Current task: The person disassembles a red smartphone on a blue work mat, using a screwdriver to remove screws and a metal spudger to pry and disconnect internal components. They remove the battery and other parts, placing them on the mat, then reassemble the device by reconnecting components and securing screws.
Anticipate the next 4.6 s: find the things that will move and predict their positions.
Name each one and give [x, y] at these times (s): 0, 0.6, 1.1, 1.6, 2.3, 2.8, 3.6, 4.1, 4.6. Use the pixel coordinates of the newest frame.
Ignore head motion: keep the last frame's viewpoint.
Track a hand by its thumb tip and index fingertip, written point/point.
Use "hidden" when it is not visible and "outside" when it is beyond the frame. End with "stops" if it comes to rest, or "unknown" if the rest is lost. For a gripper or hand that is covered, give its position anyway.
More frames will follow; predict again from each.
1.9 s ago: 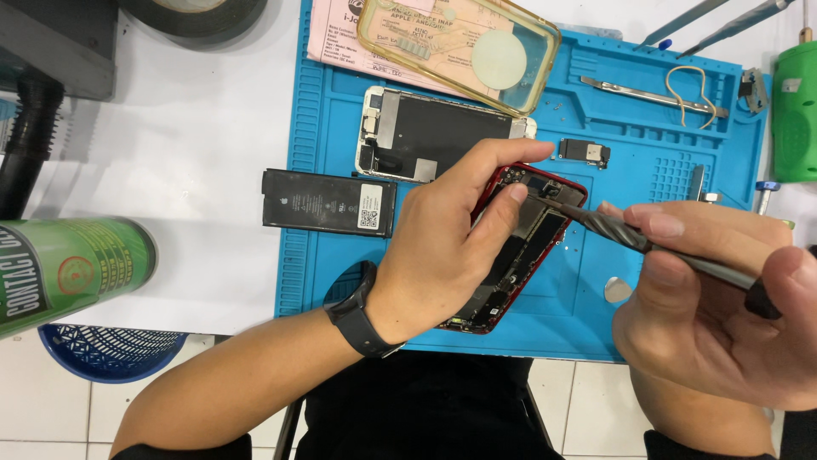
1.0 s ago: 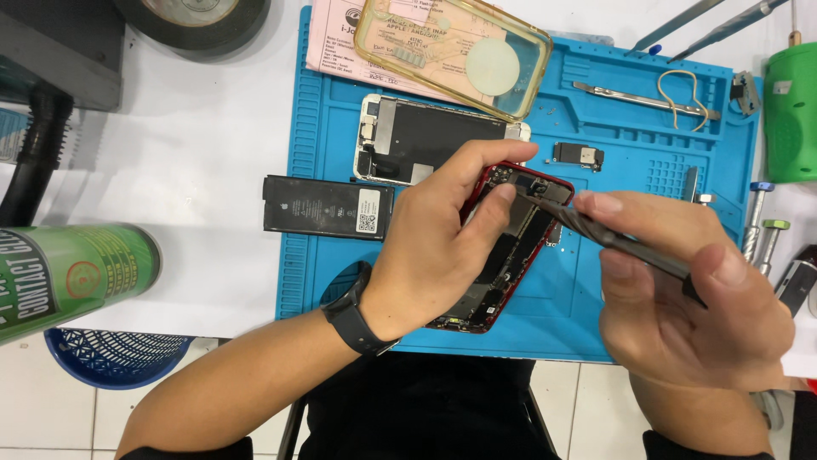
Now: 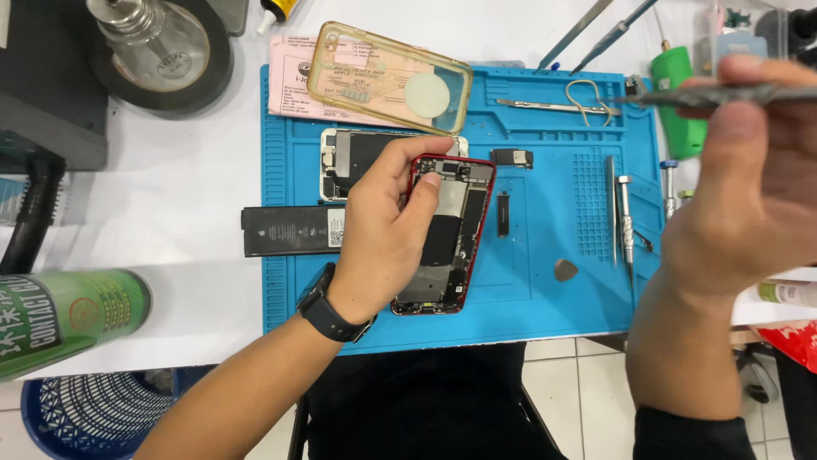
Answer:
red smartphone chassis: [442, 235] [431, 244] [433, 243] [420, 233] [468, 322] [440, 317] [435, 315] stops
silver screwdriver with black cap: [728, 96] [638, 39] [630, 38] [627, 57] hidden hidden hidden hidden hidden
left hand: [432, 175]/[450, 144] [414, 178]/[433, 142] [416, 177]/[434, 142] [393, 167]/[410, 133] [406, 346]/[385, 268] [393, 365]/[369, 275] [395, 361]/[371, 275] [450, 347]/[449, 292] [450, 346]/[443, 289]
right hand: [722, 100]/[726, 74] [644, 38]/outside [626, 45]/outside [630, 111]/[707, 42] [547, 309]/[531, 296] [534, 307]/[518, 279] [601, 273]/[602, 269] [569, 267]/[572, 270] [509, 239]/[506, 197]

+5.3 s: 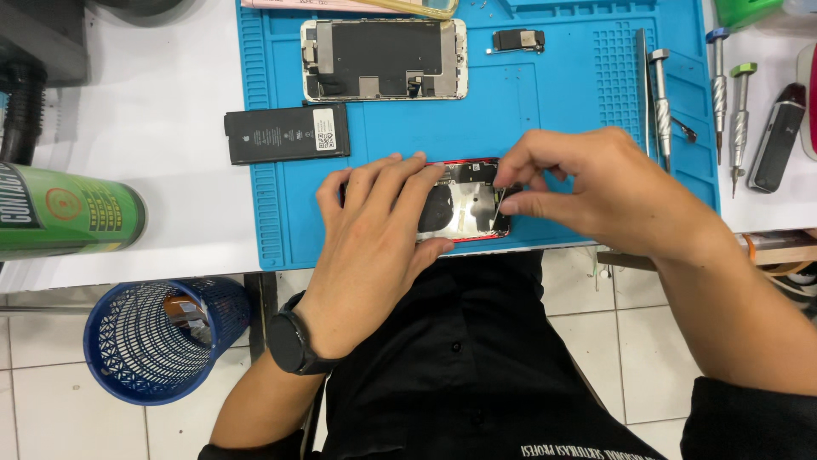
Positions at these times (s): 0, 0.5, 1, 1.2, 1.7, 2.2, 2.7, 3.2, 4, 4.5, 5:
red smartphone chassis: [428, 203] [427, 205] [427, 205] [427, 204] [427, 197] [480, 223] [482, 293] [476, 298] [476, 296] [482, 305] [489, 312]
small black rectangular vibration motor: [499, 204] [493, 208] [488, 206] [488, 207] [495, 198] [529, 192] [511, 250] [509, 254] [505, 254] [508, 258] [508, 271]
left hand: [447, 243]/[441, 169] [449, 245]/[439, 172] [447, 247]/[439, 171] [447, 244]/[441, 166] [458, 240]/[455, 148] [481, 256]/[480, 163] [491, 236]/[498, 245] [488, 241]/[498, 245] [484, 244]/[488, 244] [486, 249]/[490, 251] [486, 267]/[494, 259]
right hand: [507, 209]/[502, 183] [491, 213]/[479, 203] [502, 211]/[486, 183] [542, 210]/[542, 189] [513, 232]/[516, 200] [536, 208]/[544, 180] [530, 265]/[525, 230] [525, 269]/[521, 237] [519, 269]/[517, 240] [528, 271]/[519, 240] [527, 281]/[521, 248]

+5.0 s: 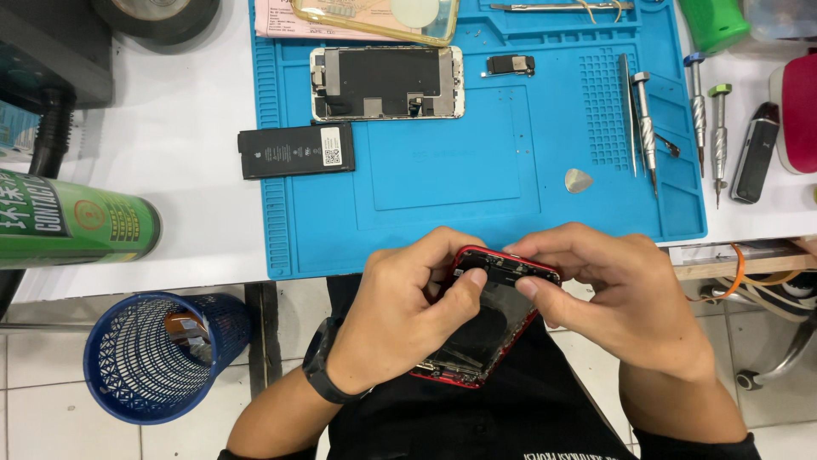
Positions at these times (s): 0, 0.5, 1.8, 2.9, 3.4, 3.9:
red smartphone chassis: [485, 316] [485, 316] [484, 317] [482, 324] [478, 325] [474, 328]
small black rectangular vibration motor: [503, 277] [503, 282] [497, 286] [493, 296] [489, 293] [484, 289]
left hand: [482, 272]/[489, 265] [478, 278]/[486, 268] [473, 281]/[477, 274] [467, 289]/[472, 285] stops
right hand: [521, 287]/[514, 256] [520, 291]/[514, 260] [516, 297]/[508, 265] [513, 306]/[504, 270] [511, 303]/[499, 269] [504, 299]/[489, 267]

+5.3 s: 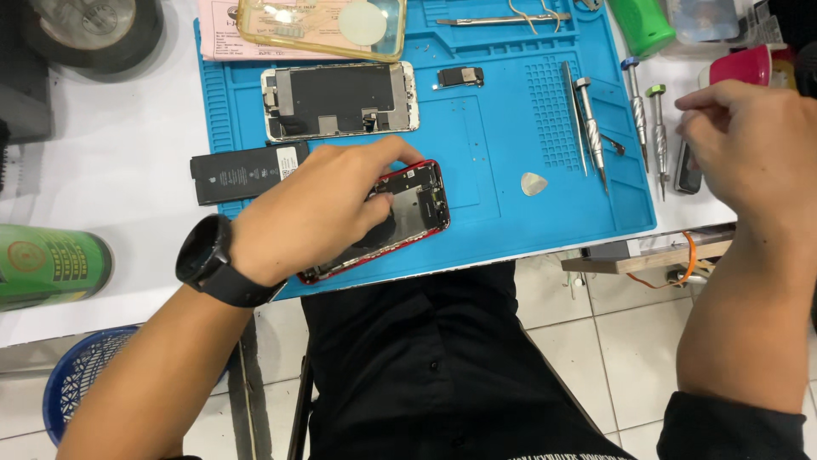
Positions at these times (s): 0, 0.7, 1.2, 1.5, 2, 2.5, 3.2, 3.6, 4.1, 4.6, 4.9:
silver screwdriver with black cap: hidden hidden hidden hidden [568, 54] [549, 125] [514, 201] stops
left hand: [379, 195]/[414, 164] [355, 212]/[409, 170] [401, 220]/[415, 201] [409, 218]/[416, 199] [414, 219]/[412, 202] [415, 218]/[414, 203] [436, 227]/[419, 228] [433, 226]/[420, 232] [427, 228]/[420, 232] [433, 228]/[420, 232] [435, 227]/[417, 236]
right hand: [683, 121]/[677, 110] [595, 103]/[588, 102] [560, 1]/[551, 29] [554, 4]/[547, 37] [563, 41]/outside [527, 128]/[586, 70] [500, 200]/[565, 156] stops

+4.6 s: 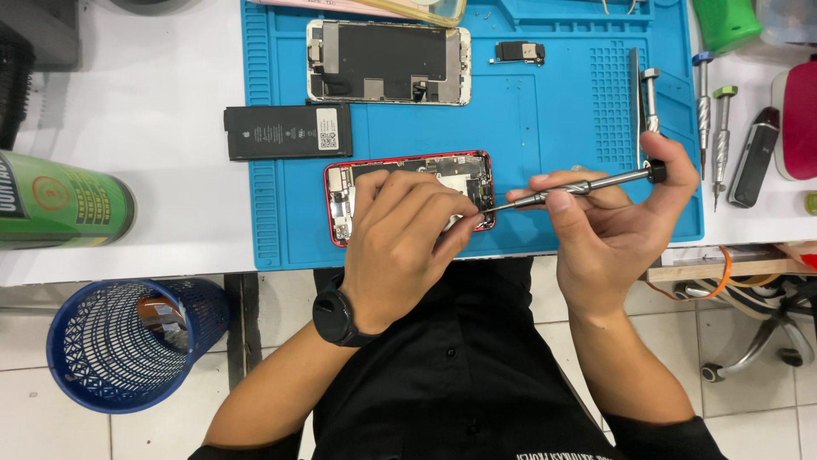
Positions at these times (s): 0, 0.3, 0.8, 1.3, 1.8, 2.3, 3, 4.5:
silver screwdriver with black cap: [574, 189] [573, 191] [572, 192] [590, 198] [563, 215] [540, 219] [505, 224] [522, 217]
left hand: [480, 210]/[466, 213] [483, 210]/[463, 216] [481, 209]/[463, 215] [473, 218]/[475, 204] [455, 220]/[477, 211] [454, 219]/[475, 210] [452, 217]/[476, 206] [451, 213]/[475, 210]
right hand: [556, 188]/[639, 148] [555, 187]/[635, 150] [551, 188]/[630, 153] [558, 188]/[663, 154] [533, 209]/[614, 186] [520, 226]/[576, 181] [526, 226]/[505, 207] [514, 208]/[515, 188]

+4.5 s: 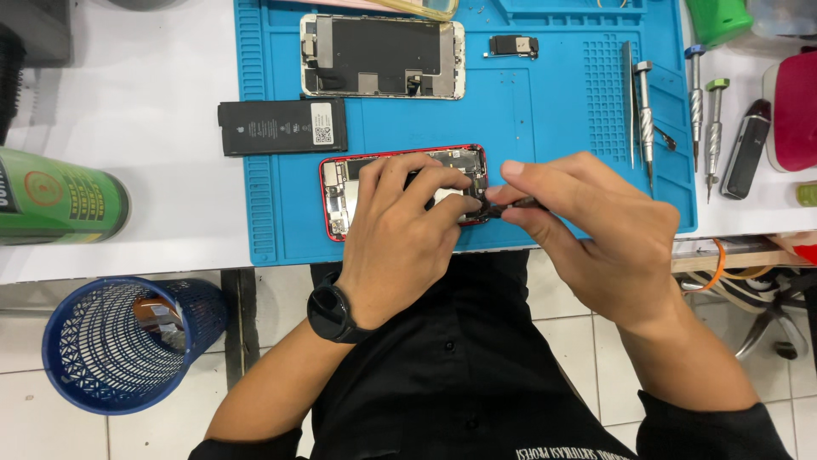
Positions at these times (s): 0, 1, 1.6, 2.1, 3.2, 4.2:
silver screwdriver with black cap: [516, 206] [626, 136] [602, 153] [559, 179] stops
left hand: [446, 205]/[470, 201] [450, 205]/[475, 203] [459, 200]/[468, 181] [482, 210]/[466, 197] [476, 204]/[456, 208] [475, 203]/[457, 206]
right hand: [508, 197]/[509, 176] [611, 134]/[717, 86] [600, 146]/[683, 103] [560, 179]/[627, 129] [556, 185]/[618, 137] [550, 186]/[616, 145]

